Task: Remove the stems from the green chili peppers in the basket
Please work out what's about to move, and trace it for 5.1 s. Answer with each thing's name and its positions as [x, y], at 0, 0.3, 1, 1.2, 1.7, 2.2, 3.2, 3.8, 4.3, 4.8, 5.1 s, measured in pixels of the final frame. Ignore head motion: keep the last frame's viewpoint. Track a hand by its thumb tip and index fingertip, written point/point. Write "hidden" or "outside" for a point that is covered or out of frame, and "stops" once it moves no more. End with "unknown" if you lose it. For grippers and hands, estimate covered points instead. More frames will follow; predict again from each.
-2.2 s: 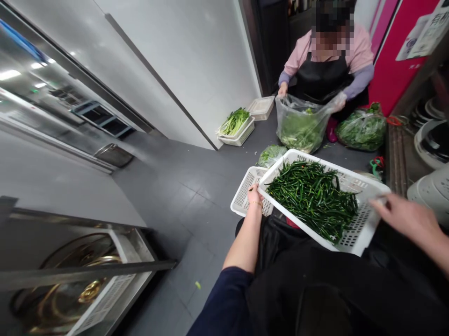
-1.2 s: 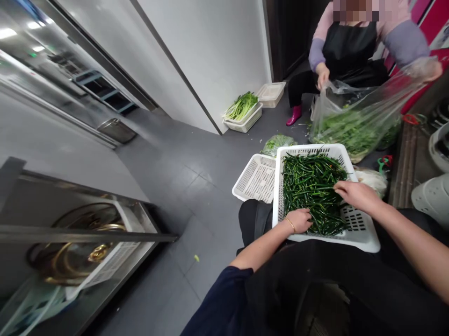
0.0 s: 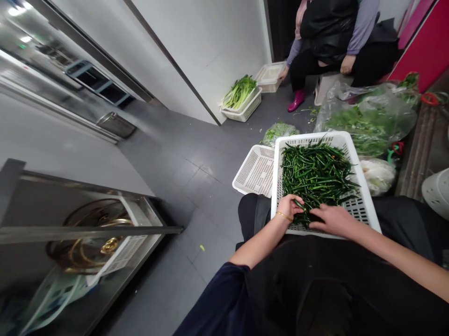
bunch of green chilies: [298, 204] [304, 198] [308, 202] [310, 207] [306, 202] [312, 207] [299, 202] [299, 208] [297, 203] [309, 204] [306, 211]
left hand: [297, 195]/[301, 201] [310, 201]/[309, 197] [309, 197]/[307, 204] [319, 205]/[313, 209] [314, 205]/[310, 203] [322, 214]/[316, 217] [303, 202]/[303, 204] [307, 202]/[304, 207] [309, 202]/[302, 204] [319, 210]/[313, 208] [320, 217]/[314, 215]
right hand: [312, 216]/[313, 211] [325, 194]/[323, 193] [316, 208]/[320, 213] [315, 225]/[318, 230] [315, 200]/[320, 207] [318, 205]/[324, 209] [309, 199]/[307, 198] [317, 206]/[314, 202] [325, 200]/[331, 201] [316, 201]/[318, 209] [317, 206]/[316, 207]

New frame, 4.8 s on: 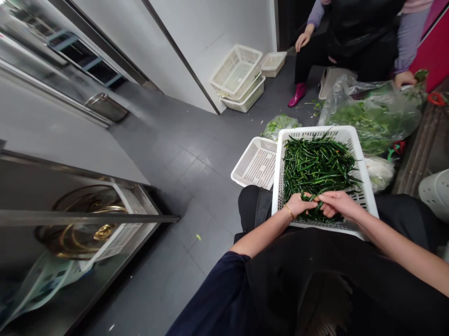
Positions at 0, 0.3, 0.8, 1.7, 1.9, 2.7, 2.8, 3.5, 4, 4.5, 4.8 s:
bunch of green chilies: [310, 199] [307, 206] [299, 194] [311, 206] [301, 197] [308, 201] [306, 200] [298, 198] [307, 197] [298, 198] [298, 197]
left hand: [320, 206]/[314, 204] [321, 212]/[315, 210] [311, 200]/[305, 199] [318, 216]/[316, 209] [313, 203]/[310, 198] [319, 210]/[318, 207] [320, 208]/[316, 206] [310, 197]/[306, 198] [317, 200]/[316, 199] [306, 194]/[302, 195] [311, 199]/[305, 200]
right hand: [317, 197]/[319, 205] [317, 201]/[316, 203] [312, 193]/[313, 197] [322, 198]/[329, 211] [322, 185]/[326, 186] [320, 217]/[331, 224] [322, 214]/[331, 224] [331, 215]/[332, 218] [325, 210]/[323, 213] [331, 201]/[333, 203] [322, 204]/[324, 206]

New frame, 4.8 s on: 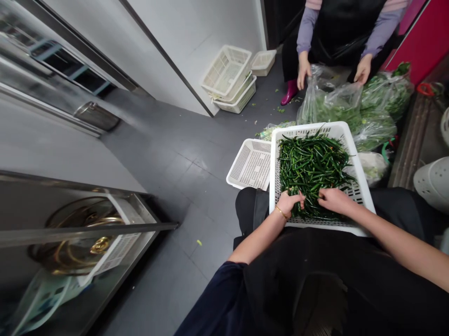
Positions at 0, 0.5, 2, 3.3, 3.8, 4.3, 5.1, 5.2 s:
bunch of green chilies: [295, 196] [304, 198] [256, 174] stops
bunch of green chilies: hidden hidden [310, 194] [310, 198] [281, 185] [292, 197] [313, 218] [314, 217]
left hand: [307, 197]/[302, 198] [315, 207]/[309, 203] [309, 187]/[307, 192] [318, 190]/[316, 195] [290, 179]/[290, 185] [298, 186]/[297, 195] [318, 225]/[316, 223] [320, 226]/[318, 223]
right hand: [319, 200]/[322, 202] [314, 195]/[313, 200] [316, 202]/[318, 207] [314, 204]/[316, 210] [315, 206]/[317, 204] [306, 206]/[313, 209] [316, 210]/[333, 221] [319, 213]/[332, 223]

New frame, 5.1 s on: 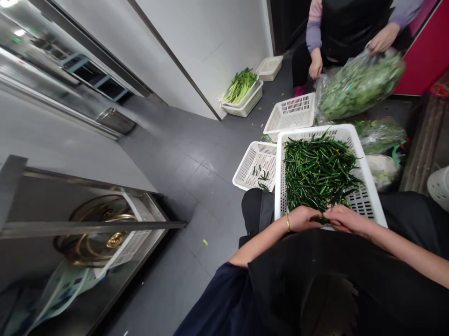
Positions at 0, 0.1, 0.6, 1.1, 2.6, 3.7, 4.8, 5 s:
bunch of green chilies: [319, 219] [320, 219] [299, 202] [298, 200] [296, 198] [303, 200] [311, 203] [302, 195]
left hand: [324, 227]/[321, 224] [326, 228]/[323, 225] [303, 200]/[305, 202] [310, 195]/[306, 199] [306, 192]/[303, 192] [308, 187]/[306, 193] [321, 198]/[315, 203] [314, 196]/[308, 196]
right hand: [322, 212]/[339, 223] [324, 215]/[338, 226] [319, 199]/[325, 202] [318, 209]/[330, 221] [319, 198]/[325, 201] [312, 201]/[316, 209] [316, 208]/[318, 210] [313, 206]/[318, 213]

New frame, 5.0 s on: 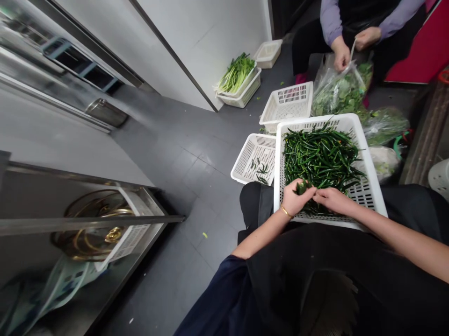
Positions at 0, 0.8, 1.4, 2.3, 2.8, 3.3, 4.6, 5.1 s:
bunch of green chilies: [302, 189] [276, 172] hidden hidden hidden hidden hidden hidden
bunch of green chilies: hidden hidden [307, 185] [308, 185] [294, 182] [311, 188] [305, 181] [289, 182]
left hand: [315, 190]/[309, 190] [287, 173]/[285, 175] [305, 187]/[302, 180] [309, 191]/[304, 193] [300, 184]/[300, 187] [315, 198]/[312, 194] [315, 184]/[311, 188] [298, 178]/[297, 181]
right hand: [313, 200]/[318, 207] [317, 185]/[316, 181] [314, 183]/[314, 189] [313, 185]/[313, 186] [313, 206]/[318, 200] [319, 189]/[330, 198] [312, 186]/[313, 185] [307, 204]/[308, 200]

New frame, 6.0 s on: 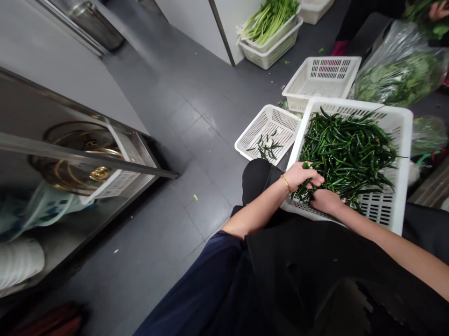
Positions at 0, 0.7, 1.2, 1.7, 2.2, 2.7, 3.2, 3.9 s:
bunch of green chilies: [309, 170] [329, 182] [315, 172] [322, 171] [329, 179] [317, 170] stops
left hand: [323, 176]/[321, 177] [338, 197]/[333, 190] [323, 182]/[326, 178] [336, 180]/[331, 175] [343, 192]/[340, 183] [332, 178]/[322, 174] [344, 176]/[332, 175] [342, 178]/[327, 171]
right hand: [313, 201]/[316, 202] [339, 188]/[352, 196] [326, 193]/[330, 198] [335, 193]/[334, 197] [348, 188]/[353, 196] [324, 201]/[323, 200] [334, 187]/[332, 195] [338, 196]/[341, 200]

